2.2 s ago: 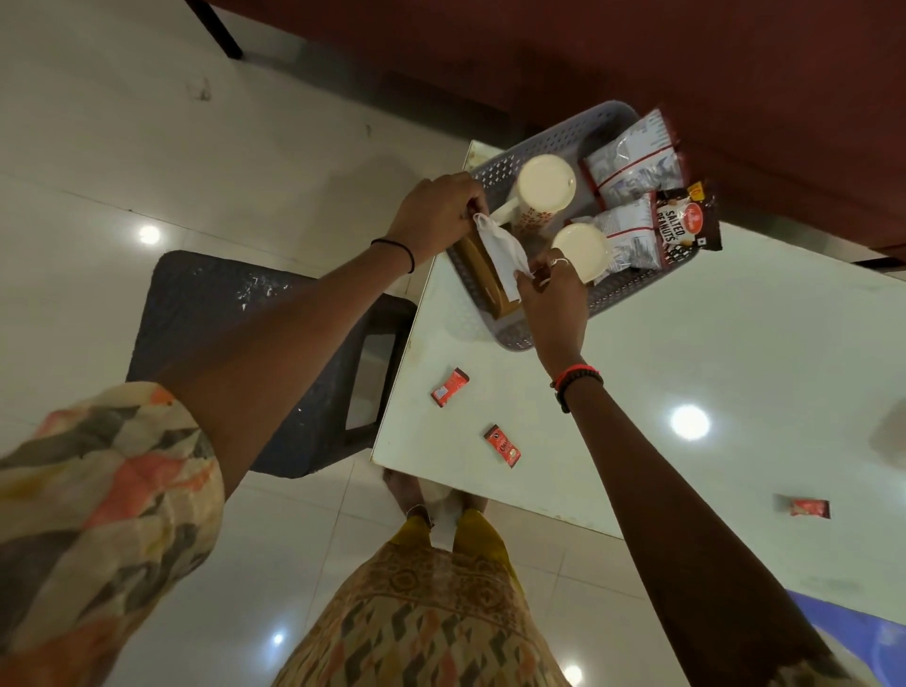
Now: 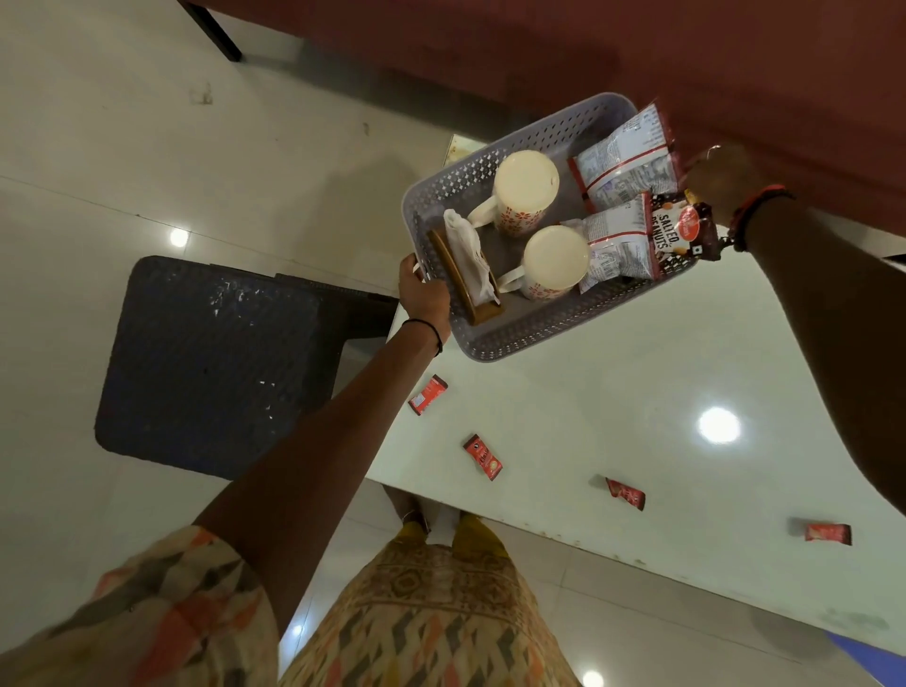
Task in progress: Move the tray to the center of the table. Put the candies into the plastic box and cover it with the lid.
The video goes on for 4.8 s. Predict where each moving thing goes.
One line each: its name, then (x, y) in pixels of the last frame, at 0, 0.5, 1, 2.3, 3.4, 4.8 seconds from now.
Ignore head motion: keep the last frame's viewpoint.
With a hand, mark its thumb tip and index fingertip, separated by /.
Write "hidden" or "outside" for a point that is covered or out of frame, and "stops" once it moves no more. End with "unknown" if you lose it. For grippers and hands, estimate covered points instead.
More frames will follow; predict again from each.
white tissue paper: (469, 255) (454, 299) (424, 370) (740, 411) (700, 329) (700, 329)
gray plastic tray with mugs and snacks: (545, 227) (540, 295) (532, 387) (837, 443) (771, 359) (765, 354)
left hand: (442, 276)/(428, 260) (418, 305)/(419, 297) (364, 384)/(370, 347) (703, 395)/(695, 370) (650, 323)/(658, 299) outside
right hand: (687, 192)/(689, 184) (697, 271)/(702, 295) (726, 401)/(734, 410) outside outside/(903, 418) outside

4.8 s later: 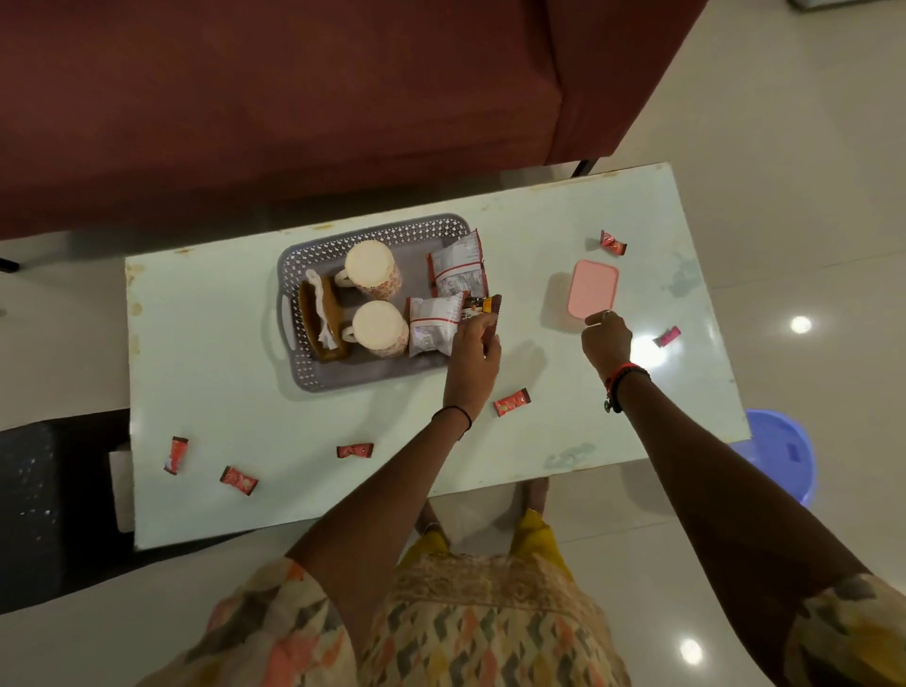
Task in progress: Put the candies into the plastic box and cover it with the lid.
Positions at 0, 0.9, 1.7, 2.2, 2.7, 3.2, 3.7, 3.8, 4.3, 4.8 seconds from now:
pink plastic lid: (592, 290) (596, 291) (592, 295) (595, 305) (585, 376) stops
clear plastic box: (589, 296) (592, 297) (587, 301) (570, 311) stops
red wrapped candy: (511, 402) (511, 402) (511, 402) (511, 402) (511, 402) (511, 402) (522, 407) (521, 406) (578, 318) (579, 307)
pink wrapped candy: (667, 336) (667, 336) (667, 336) (667, 336) (667, 336) (667, 336) (670, 339) (665, 342) (648, 337) (630, 309)
left hand: (498, 339)/(499, 320) (614, 319)/(571, 286) (608, 322)/(569, 289) (585, 348)/(544, 322) (553, 373)/(532, 357) (521, 397)/(516, 385) (517, 407)/(513, 403) (518, 407)/(514, 403) (577, 323)/(571, 321) (581, 302)/(564, 299)
right hand: (602, 338)/(592, 324) (608, 284)/(620, 266) (614, 283)/(624, 259) (624, 296)/(625, 287) (603, 389)/(598, 382) (625, 376)/(618, 375) (686, 358)/(667, 339) (682, 356)/(665, 343) (663, 342)/(652, 334) (646, 307)/(633, 305)

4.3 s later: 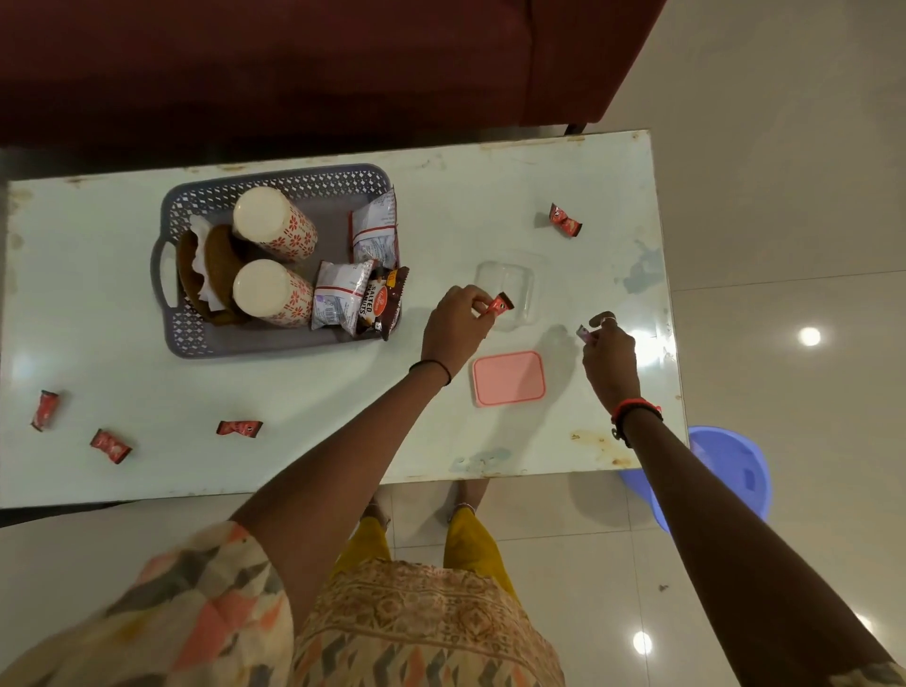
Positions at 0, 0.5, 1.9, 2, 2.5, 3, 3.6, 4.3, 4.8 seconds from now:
red wrapped candy: (110, 445) (110, 445) (110, 445) (110, 445) (110, 445) (105, 443) (65, 418) (51, 400) (59, 390)
red wrapped candy: (239, 428) (239, 428) (239, 428) (239, 428) (243, 425) (244, 429) (207, 392) stops
pink wrapped candy: (586, 334) (566, 300) hidden hidden hidden hidden hidden hidden hidden
red wrapped candy: (565, 221) (565, 221) (516, 277) (495, 286) hidden hidden hidden hidden hidden
left hand: (493, 310)/(488, 307) (504, 286)/(488, 280) (461, 322)/(454, 314) (441, 335)/(437, 327) (199, 428)/(205, 423) (111, 447)/(108, 449) (59, 422)/(67, 423) (43, 406)/(55, 408) (62, 395)/(73, 399)
right hand: (599, 343)/(589, 332) (578, 300)/(566, 296) (510, 271)/(512, 261) (485, 277)/(486, 272) (254, 412)/(238, 402) (234, 427)/(222, 409) (192, 387)/(197, 388) stops

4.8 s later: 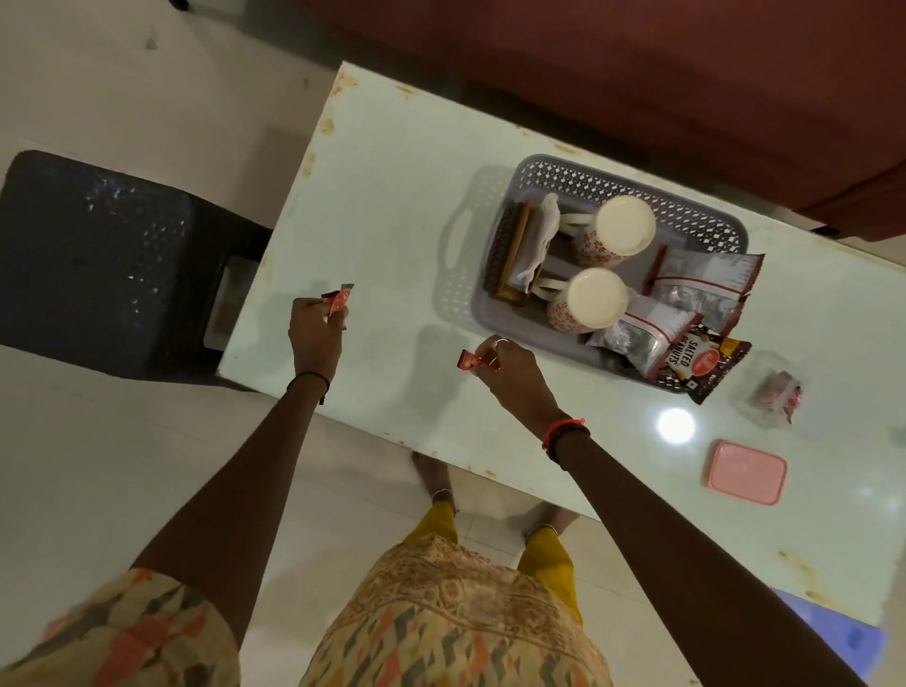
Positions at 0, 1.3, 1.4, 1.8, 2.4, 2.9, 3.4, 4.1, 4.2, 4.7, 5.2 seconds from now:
pink plastic lid: (747, 472) (747, 472) (747, 472) (747, 472) (740, 472) (770, 499) (892, 408) (817, 394) (816, 391) (814, 402) (810, 403)
red wrapped candy: (333, 302) (730, 479) (748, 469) (827, 415) (821, 419) (821, 419) (821, 419) hidden hidden hidden hidden
red wrapped candy: (341, 299) (746, 457) (765, 448) (852, 395) (844, 397) (847, 399) (847, 399) hidden hidden hidden hidden
red wrapped candy: (474, 360) (837, 417) (845, 427) (854, 429) hidden hidden hidden hidden hidden hidden hidden
left hand: (343, 306)/(343, 311) (747, 468)/(732, 463) (764, 461)/(747, 458) (834, 405)/(823, 424) (841, 405)/(808, 391) (828, 381)/(806, 361) (806, 374)/(789, 371) (803, 386)/(796, 358) (801, 383)/(800, 349) (798, 395)/(808, 358) (799, 423)/(810, 373)
right hand: (476, 363)/(477, 360) (843, 414)/(842, 408) (862, 421)/(858, 411) (772, 486)/(788, 463) (755, 480)/(781, 446) (810, 510)/(811, 498) (890, 441)/(894, 429) (799, 426)/(817, 401) (801, 425)/(816, 398) (829, 438)/(831, 422) (813, 442)/(815, 430)

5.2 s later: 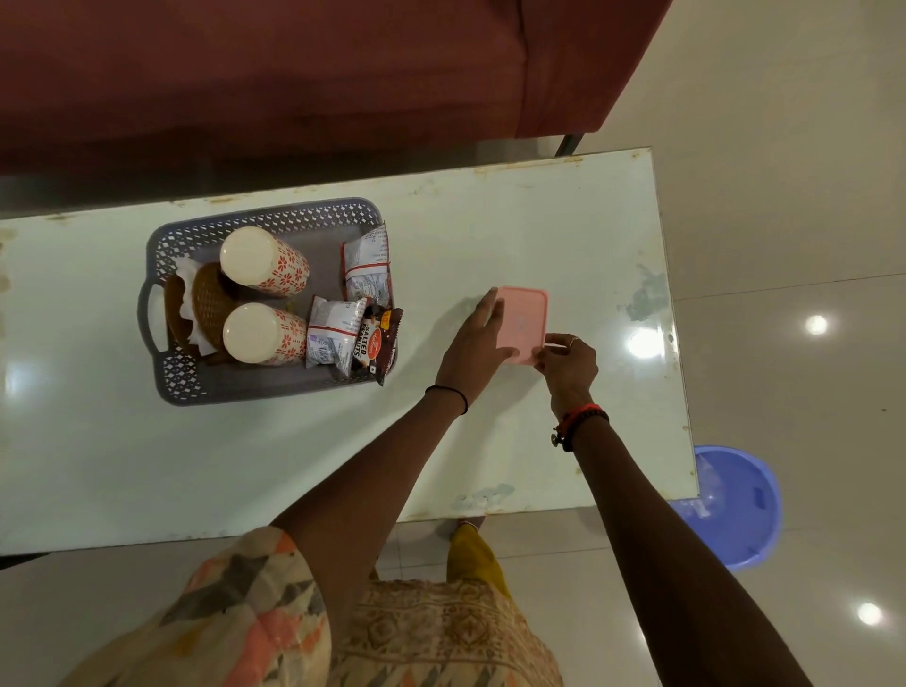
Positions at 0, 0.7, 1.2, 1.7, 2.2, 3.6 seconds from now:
pink plastic lid: (520, 324) (519, 324) (522, 323) (519, 324) (516, 327) (420, 287)
clear plastic box: (515, 329) (517, 331) (519, 331) (515, 332) (514, 336) (430, 295)
left hand: (507, 350)/(497, 299) (501, 350)/(500, 309) (506, 352)/(497, 305) (492, 343)/(485, 334) (494, 349)/(485, 345) (453, 334)/(447, 336)
right hand: (539, 357)/(543, 345) (548, 302)/(545, 302) (551, 300)/(544, 305) (546, 340)/(544, 337) (544, 340)/(544, 339) (451, 317)/(450, 295)

